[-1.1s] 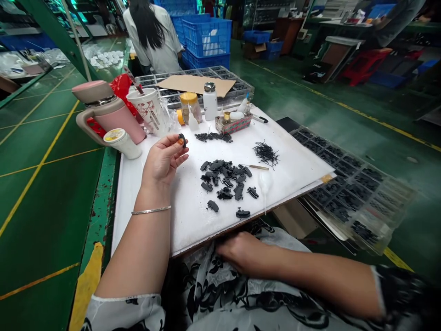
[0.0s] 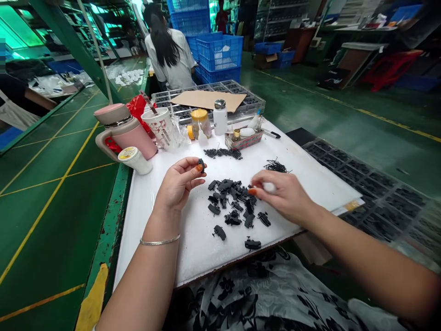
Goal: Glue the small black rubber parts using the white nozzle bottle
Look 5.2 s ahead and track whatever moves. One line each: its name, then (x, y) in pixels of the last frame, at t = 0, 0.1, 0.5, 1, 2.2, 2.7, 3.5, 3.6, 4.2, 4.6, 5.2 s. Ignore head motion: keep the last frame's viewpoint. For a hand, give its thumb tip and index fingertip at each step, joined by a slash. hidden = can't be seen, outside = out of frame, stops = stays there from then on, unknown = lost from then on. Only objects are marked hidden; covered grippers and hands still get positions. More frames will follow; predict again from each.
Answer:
white nozzle glue bottle: (268, 187) (242, 199) (225, 201) (224, 194) (226, 195) (225, 199) (224, 202) (223, 188) (233, 156) (228, 167) (230, 171)
left hand: (204, 168)/(201, 162) (204, 168)/(200, 162) (203, 167)/(200, 162) (204, 167)/(200, 162) (204, 167)/(201, 163) (205, 168)/(201, 162) (205, 167)/(201, 162) (205, 167)/(201, 162) (203, 165)/(203, 160) (214, 171)/(210, 165) (209, 168)/(209, 163)
right hand: (254, 191)/(252, 192) (242, 196)/(236, 199) (234, 197)/(230, 200) (232, 194)/(220, 195) (232, 192)/(222, 197) (228, 192)/(225, 198) (227, 195)/(225, 198) (228, 188)/(221, 189) (214, 160)/(212, 155) (224, 165)/(217, 163) (223, 167)/(217, 166)

